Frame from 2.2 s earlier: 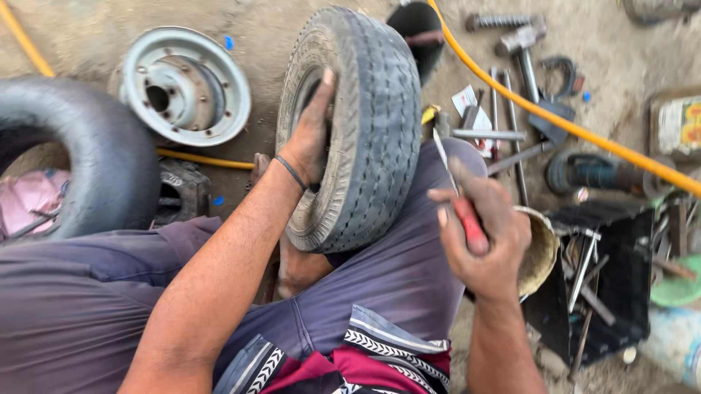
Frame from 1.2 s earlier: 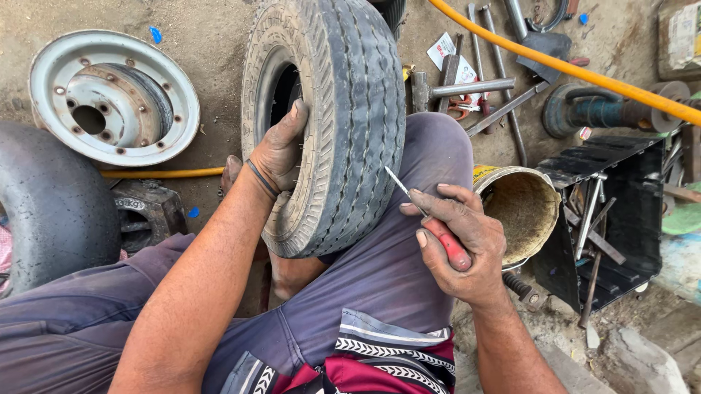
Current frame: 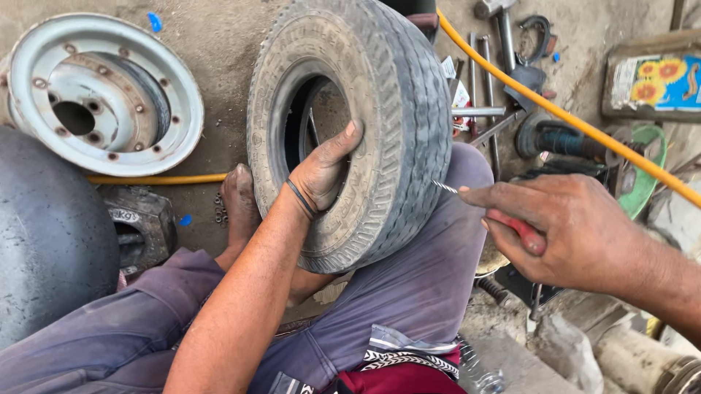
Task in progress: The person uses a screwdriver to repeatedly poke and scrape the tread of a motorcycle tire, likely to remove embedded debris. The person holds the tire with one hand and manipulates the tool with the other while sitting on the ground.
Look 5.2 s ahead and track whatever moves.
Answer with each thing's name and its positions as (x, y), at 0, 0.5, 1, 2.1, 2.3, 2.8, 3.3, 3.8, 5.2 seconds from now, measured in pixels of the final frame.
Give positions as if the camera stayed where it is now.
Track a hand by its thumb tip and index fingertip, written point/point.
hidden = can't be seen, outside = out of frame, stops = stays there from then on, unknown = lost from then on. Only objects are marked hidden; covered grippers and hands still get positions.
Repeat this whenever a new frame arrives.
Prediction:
worn black tire: (348, 134) (366, 141) (367, 145) (367, 140) (363, 136) (350, 118) (340, 119) (346, 109) (334, 133)
red-handled screwdriver: (493, 214) (497, 232) (456, 250) (431, 272) (451, 265) (433, 239) (428, 235) (451, 154) (396, 213)
left hand: (352, 125)/(390, 129) (359, 129)/(392, 124) (349, 132)/(381, 129) (346, 126)/(376, 121) (335, 117)/(369, 109) (301, 85)/(348, 70) (287, 80)/(337, 63) (301, 76)/(359, 67) (267, 59)/(319, 49)
right hand: (494, 226)/(472, 195) (491, 245)/(482, 213) (454, 251)/(462, 223) (420, 274)/(441, 240) (437, 271)/(457, 234) (418, 247)/(439, 217) (415, 242)/(430, 213) (435, 180)/(461, 139) (375, 225)/(404, 189)

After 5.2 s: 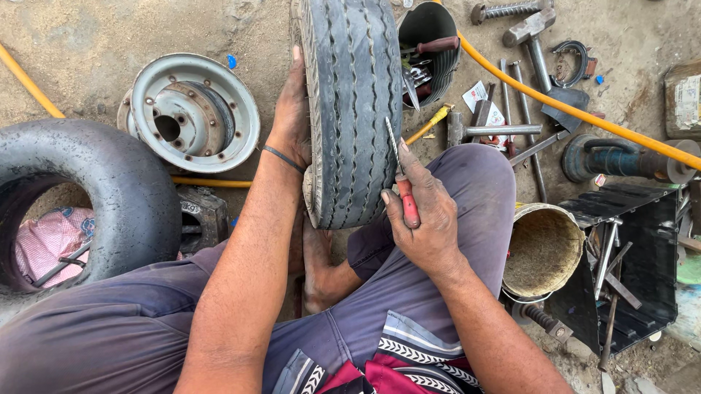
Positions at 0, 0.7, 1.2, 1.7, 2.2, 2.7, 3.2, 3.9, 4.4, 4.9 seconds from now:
worn black tire: (348, 109) (357, 110) (357, 112) (368, 111) (370, 117) (374, 113) (373, 115) (351, 114) stops
red-handled screwdriver: (402, 178) (429, 164) (424, 166) (448, 156) (439, 154) (442, 159) (434, 154) (413, 164) stops
left hand: (295, 51)/(341, 51) (299, 53)/(348, 54) (300, 48)/(348, 50) (322, 55)/(373, 55) (326, 50)/(373, 55) (335, 56)/(378, 66) (323, 47)/(375, 57) (291, 44)/(343, 44) (293, 45)/(345, 44) (297, 44)/(349, 46)
right hand: (385, 195)/(406, 149) (406, 180)/(437, 144) (399, 180)/(429, 142) (433, 165)/(456, 139) (427, 163)/(442, 136) (430, 161)/(441, 135) (423, 163)/(435, 136) (400, 175)/(411, 146) stops

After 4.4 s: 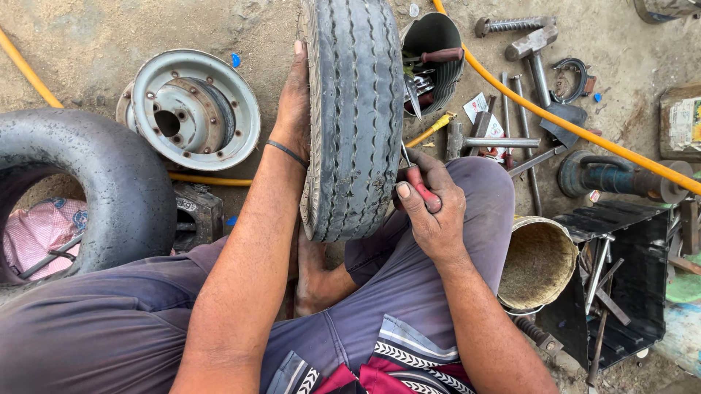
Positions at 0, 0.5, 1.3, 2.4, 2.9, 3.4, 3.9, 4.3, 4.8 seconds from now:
red-handled screwdriver: (414, 177) (414, 175) (424, 178) (418, 177) (432, 177) (427, 169) (409, 176) (411, 165) (415, 204)
left hand: (297, 45)/(349, 47) (300, 44)/(353, 49) (309, 55)/(360, 58) (295, 38)/(363, 39) (307, 59)/(361, 73) (309, 48)/(366, 52) (282, 33)/(347, 33) (281, 36)/(341, 32) (298, 45)/(356, 44)
right hand: (401, 184)/(412, 154) (401, 180)/(411, 152) (406, 178)/(419, 147) (392, 192)/(409, 151) (415, 168)/(423, 145) (415, 174)/(421, 146) (392, 182)/(400, 153) (403, 177)/(415, 145) (405, 212)/(412, 184)

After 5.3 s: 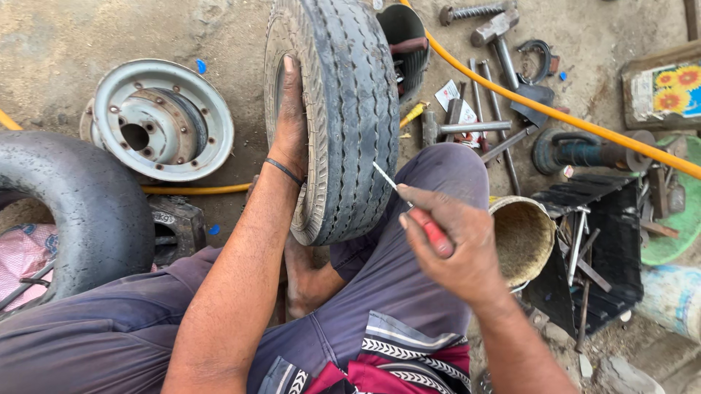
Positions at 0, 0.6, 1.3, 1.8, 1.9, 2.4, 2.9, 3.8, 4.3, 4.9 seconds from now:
worn black tire: (333, 120) (347, 117) (347, 117) (351, 118) (352, 119) (350, 117) (352, 116) (353, 112) (354, 117) (359, 118)
red-handled screwdriver: (415, 212) (450, 183) (450, 183) (457, 183) (458, 183) (448, 189) (448, 199) (457, 175) (462, 186) (457, 179)
left hand: (285, 62)/(344, 59) (350, 115)/(386, 122) (352, 107)/(387, 114) (357, 107)/(389, 117) (357, 106)/(390, 116) (357, 106)/(392, 114) (356, 105)/(390, 113) (359, 106)/(394, 114) (359, 106)/(396, 117) (348, 96)/(388, 108)
right hand: (404, 217)/(404, 189) (447, 197)/(434, 171) (452, 191)/(443, 175) (457, 192)/(449, 178) (456, 191)/(448, 177) (447, 193)/(439, 174) (437, 203)/(440, 178) (459, 185)/(447, 163) (458, 196)/(451, 178) (454, 191)/(453, 177)

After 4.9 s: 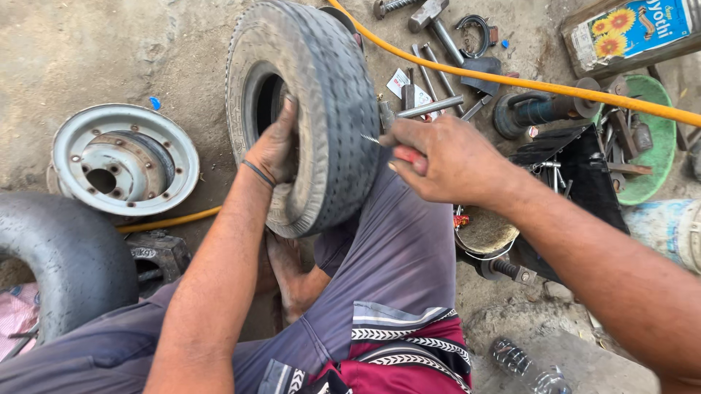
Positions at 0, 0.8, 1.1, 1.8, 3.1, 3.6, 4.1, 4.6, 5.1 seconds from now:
worn black tire: (305, 118) (246, 108) (252, 87) (274, 116) (262, 109) (260, 113) (262, 110) (261, 110) (275, 115)
red-handled screwdriver: (399, 152) (300, 124) hidden hidden hidden hidden hidden hidden hidden
left hand: (284, 98)/(333, 105) (227, 123)/(236, 112) (226, 83)/(235, 79) (222, 61)/(253, 62) (190, 56)/(236, 64) (182, 57)/(239, 64) (187, 54)/(238, 63) (182, 78)/(231, 62) (194, 76)/(247, 72)
right hand: (399, 164)/(395, 152) (293, 140)/(295, 108) (313, 99)/(309, 96) (317, 84)/(295, 84) (309, 85)/(284, 90) (305, 87)/(280, 95) (310, 86)/(286, 88) (307, 84)/(283, 83) (318, 91)/(288, 94)

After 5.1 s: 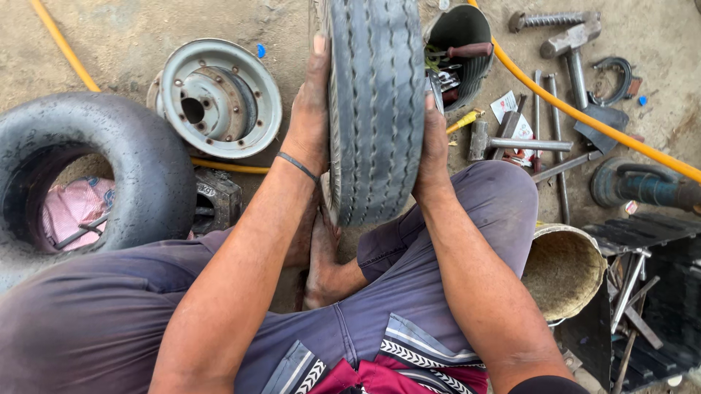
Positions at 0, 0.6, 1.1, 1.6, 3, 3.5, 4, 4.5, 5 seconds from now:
worn black tire: (375, 109) (369, 101) (367, 106) (362, 112) (350, 109) (357, 111) (376, 128) (397, 109) (400, 106)
red-handled screwdriver: hidden (438, 66) hidden hidden (425, 204) (409, 221) (446, 235) (505, 184) (502, 191)
left hand: (312, 46)/(362, 54) (309, 44)/(378, 53) (305, 37)/(369, 44) (294, 43)/(345, 48) (296, 44)/(354, 48) (300, 46)/(363, 52) (341, 72)/(397, 78) (411, 118)/(440, 138) (405, 115)/(441, 129)
right hand: (432, 100)/(394, 89) (427, 86)/(425, 72) (427, 84)/(416, 75) (411, 96)/(384, 93) (417, 214)/(421, 186) (400, 230)/(405, 203) (441, 236)/(443, 211) (491, 199)/(490, 178) (491, 199)/(498, 178)

